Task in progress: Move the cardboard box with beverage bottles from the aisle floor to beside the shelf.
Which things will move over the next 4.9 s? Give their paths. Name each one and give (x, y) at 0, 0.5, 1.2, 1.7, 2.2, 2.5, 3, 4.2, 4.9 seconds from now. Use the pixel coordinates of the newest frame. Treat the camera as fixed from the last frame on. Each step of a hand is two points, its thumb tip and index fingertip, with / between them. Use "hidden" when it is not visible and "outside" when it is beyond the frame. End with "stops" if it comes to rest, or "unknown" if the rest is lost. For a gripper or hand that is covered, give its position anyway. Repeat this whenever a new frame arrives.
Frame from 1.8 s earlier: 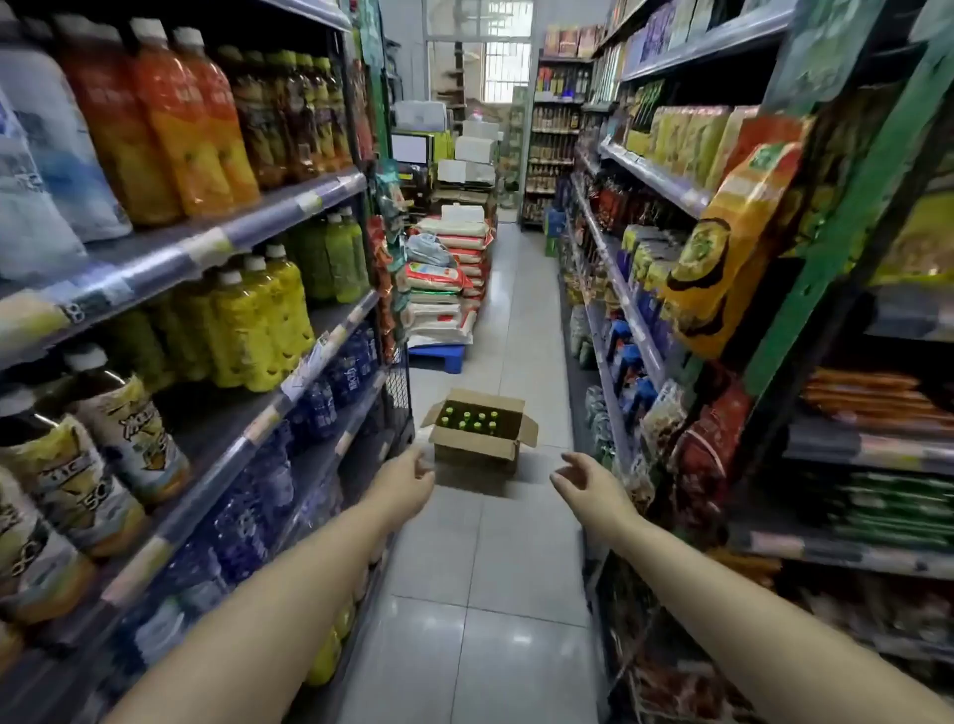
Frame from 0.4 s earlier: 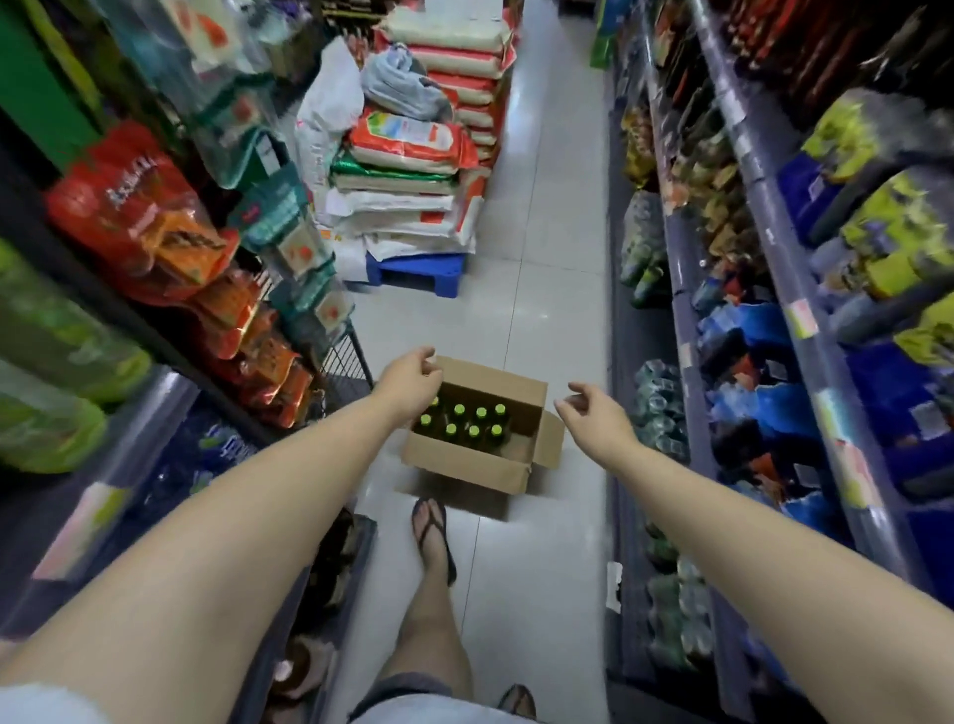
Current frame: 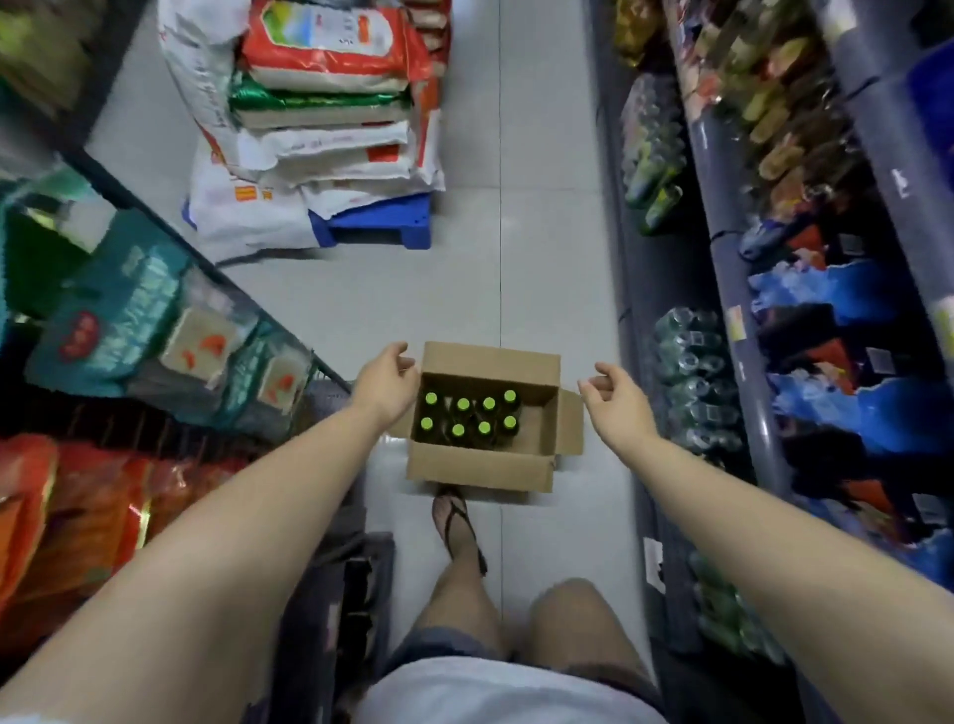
open cardboard box: (486, 419) (486, 419) (490, 427) (493, 429) (487, 420) (498, 402) (528, 347) (494, 587) outside
left hand: (413, 365)/(404, 342) (427, 356)/(419, 344) (426, 392)/(420, 374) (421, 409)/(420, 375) (421, 396)/(422, 365) (418, 379)/(417, 343) (384, 312)/(369, 248) outside outside
right hand: (583, 379)/(595, 366) (545, 370)/(561, 356) (545, 408)/(558, 393) (547, 418)/(559, 389) (560, 403)/(570, 375) (582, 375)/(592, 342) (660, 287)/(670, 229) (372, 458)/(282, 497) outside

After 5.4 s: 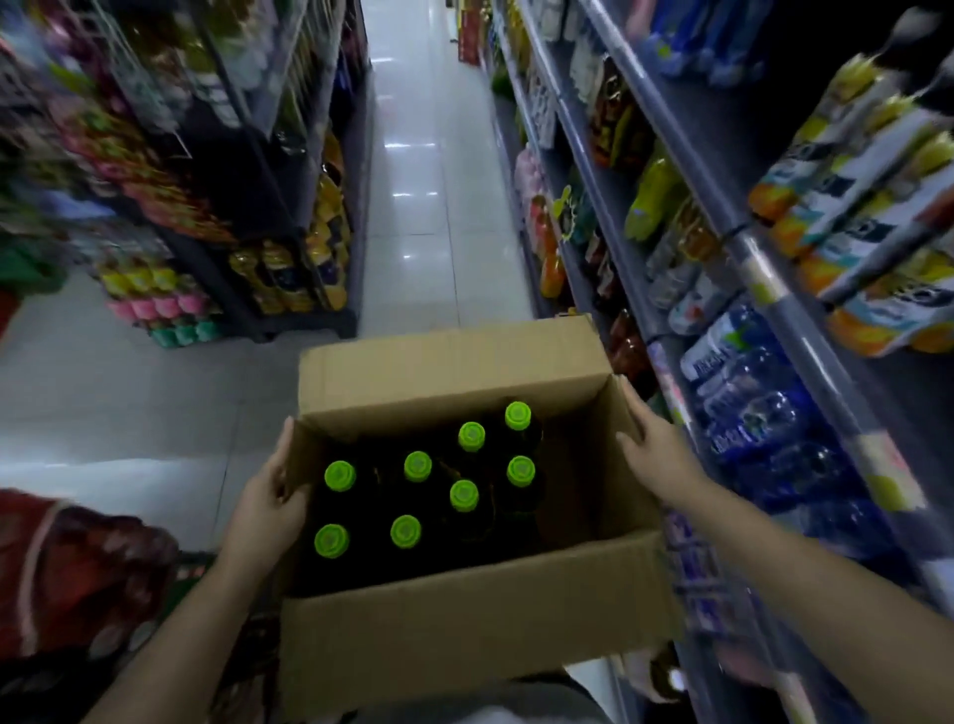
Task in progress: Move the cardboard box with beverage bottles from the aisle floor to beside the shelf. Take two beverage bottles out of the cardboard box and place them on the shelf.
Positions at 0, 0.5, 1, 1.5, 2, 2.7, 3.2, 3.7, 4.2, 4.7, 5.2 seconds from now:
open cardboard box: (474, 508) (455, 319) (440, 215) (450, 157) (451, 206) (458, 268) (458, 275) stops
green-capped tea bottle: (467, 511) (467, 511) (467, 511) (467, 511) (467, 511) (467, 511) (467, 511) (467, 511) (456, 266) (460, 202) (481, 53)
green-capped tea bottle: (519, 487) (519, 487) (519, 487) (519, 487) (519, 487) (519, 487) (519, 487) (519, 487) (474, 257) (484, 193) (508, 56)
left hand: (307, 484)/(295, 414) (324, 282)/(309, 224) (341, 162)/(336, 111) (369, 111)/(361, 73) (391, 164)/(389, 136) (410, 239)/(408, 221) (413, 243)/(405, 231) (454, 243)/(453, 233) (460, 266)/(457, 257) (468, 203)/(466, 195) (488, 43)/(491, 48)
right hand: (616, 433)/(623, 372) (565, 255)/(568, 208) (540, 158)/(546, 119) (525, 98)/(528, 69) (509, 166)/(513, 147) (501, 240)/(506, 224) (494, 245)/(505, 231) (470, 242)/(477, 231) (469, 258)/(471, 251) (483, 197)/(486, 182) (519, 38)/(519, 45)

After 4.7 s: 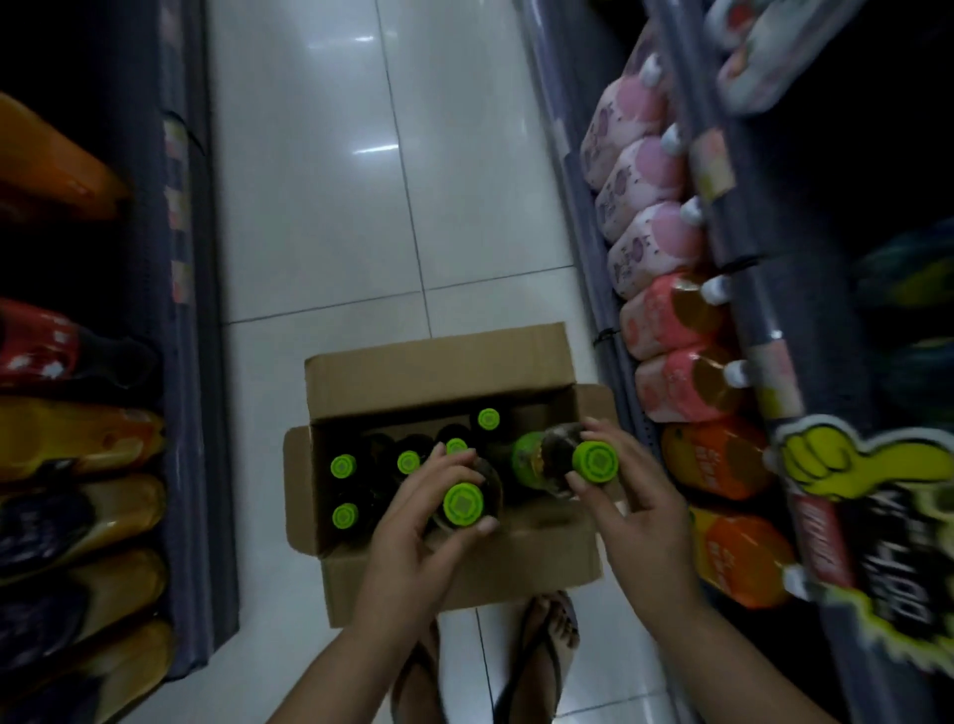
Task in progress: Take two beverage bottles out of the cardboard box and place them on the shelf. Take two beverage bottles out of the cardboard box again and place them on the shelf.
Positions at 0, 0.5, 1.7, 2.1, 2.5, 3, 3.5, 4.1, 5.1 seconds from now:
green-capped tea bottle: (465, 500) (546, 427) hidden hidden hidden hidden hidden hidden hidden
green-capped tea bottle: (563, 460) (774, 523) hidden hidden hidden hidden hidden hidden hidden

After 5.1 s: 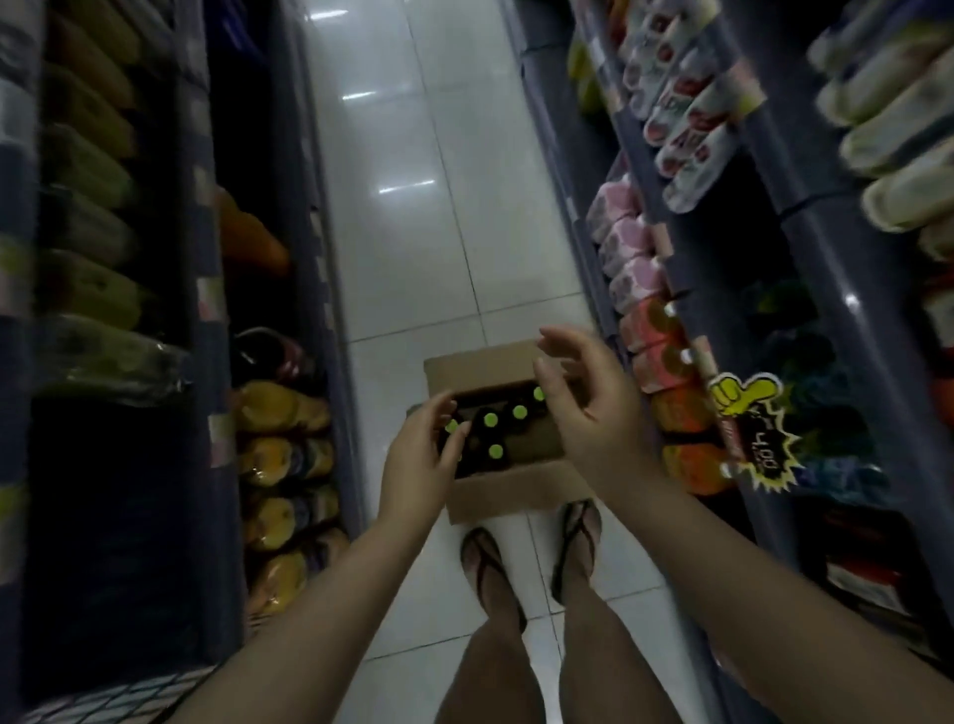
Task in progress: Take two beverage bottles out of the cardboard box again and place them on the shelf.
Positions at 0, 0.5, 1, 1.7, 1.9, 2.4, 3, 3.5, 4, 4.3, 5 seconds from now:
green-capped tea bottle: (520, 413) (520, 413) (520, 413) (517, 407) (527, 397) (642, 395) hidden hidden hidden hidden hidden
green-capped tea bottle: (540, 396) (540, 396) (540, 396) (550, 395) (564, 392) (729, 404) hidden hidden hidden hidden hidden
left hand: (463, 422)/(453, 391) (491, 431)/(481, 413) (523, 417)/(513, 395) (527, 411)/(521, 398) (539, 402)/(533, 387) (671, 377)/(658, 359) unknown
right hand: (542, 358)/(540, 329) (522, 387)/(522, 374) (533, 392)/(536, 378) (544, 403)/(545, 388) (559, 398)/(562, 381) (755, 380)/(742, 361) unknown

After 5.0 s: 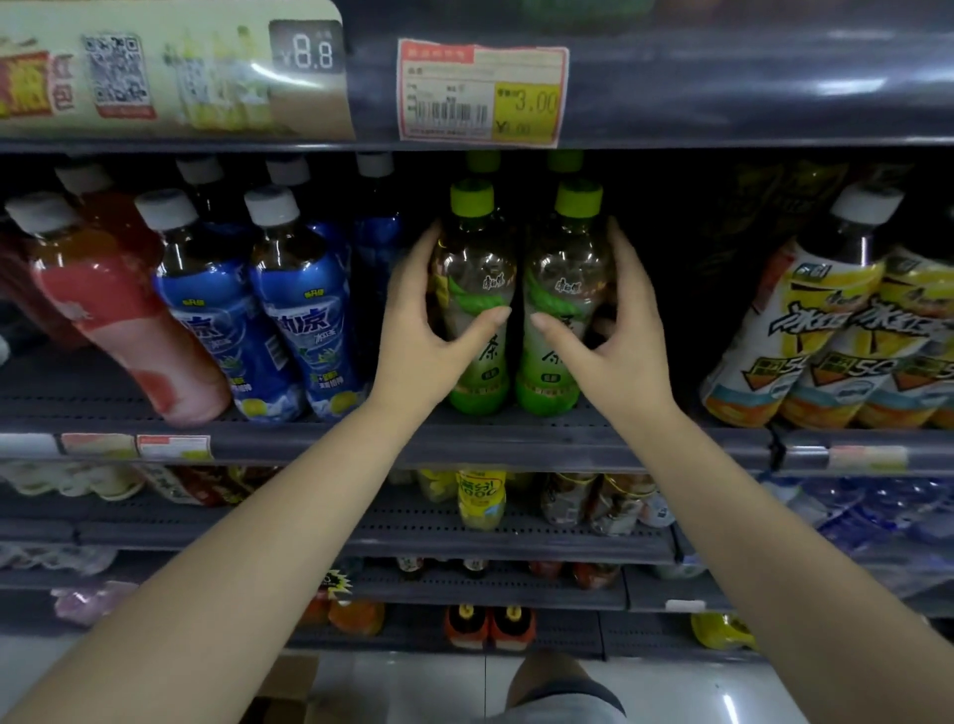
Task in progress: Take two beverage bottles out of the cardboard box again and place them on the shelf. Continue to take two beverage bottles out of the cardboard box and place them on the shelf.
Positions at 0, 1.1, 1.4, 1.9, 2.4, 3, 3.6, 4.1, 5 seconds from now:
green-capped tea bottle: (477, 302) (471, 294) (453, 299) (423, 313) stops
green-capped tea bottle: (562, 302) (552, 293) (532, 296) (501, 311) (502, 314) (498, 306) stops
left hand: (501, 309)/(441, 229) (496, 333)/(429, 241) (470, 337)/(410, 250) (435, 361)/(395, 288) (437, 359)/(392, 290) (274, 594)/(251, 527) outside outside outside
right hand: (535, 315)/(605, 231) (521, 312)/(592, 236) (509, 317)/(577, 240) (479, 334)/(545, 250) (472, 345)/(542, 274) (292, 509)/(324, 437) outside outside outside

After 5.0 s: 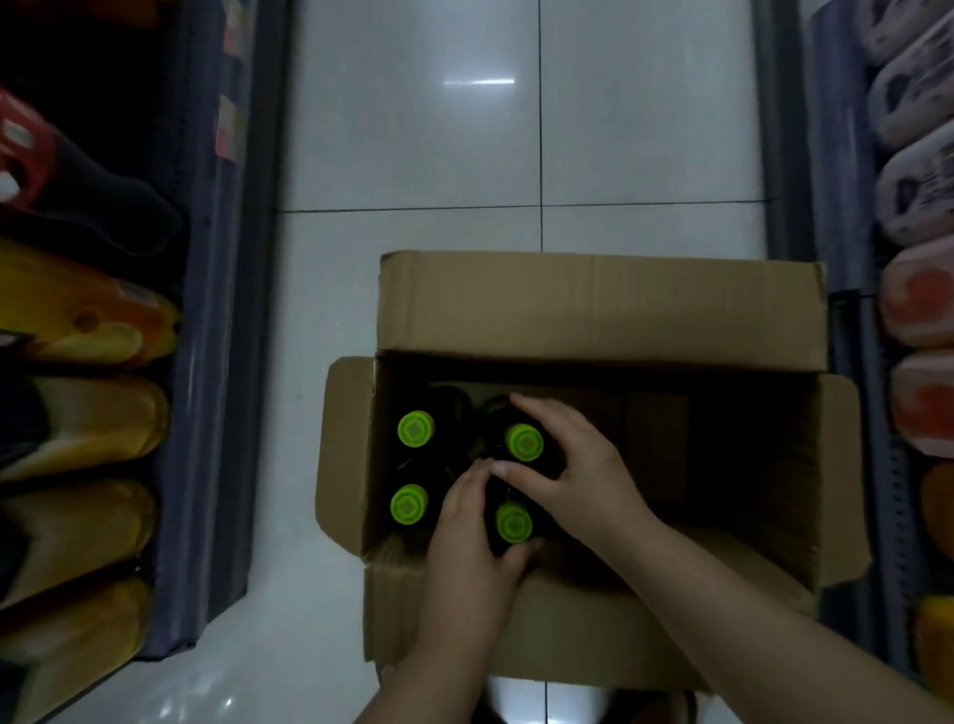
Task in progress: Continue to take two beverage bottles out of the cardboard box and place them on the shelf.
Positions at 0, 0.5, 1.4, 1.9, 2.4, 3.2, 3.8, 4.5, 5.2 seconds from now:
green-capped tea bottle: (513, 519) (492, 489) hidden hidden hidden hidden hidden hidden hidden
green-capped tea bottle: (520, 437) (544, 421) hidden hidden hidden hidden hidden hidden hidden
left hand: (537, 532)/(496, 448) (515, 496)/(498, 442) unknown
right hand: (494, 466)/(507, 395) (528, 439)/(527, 391) unknown

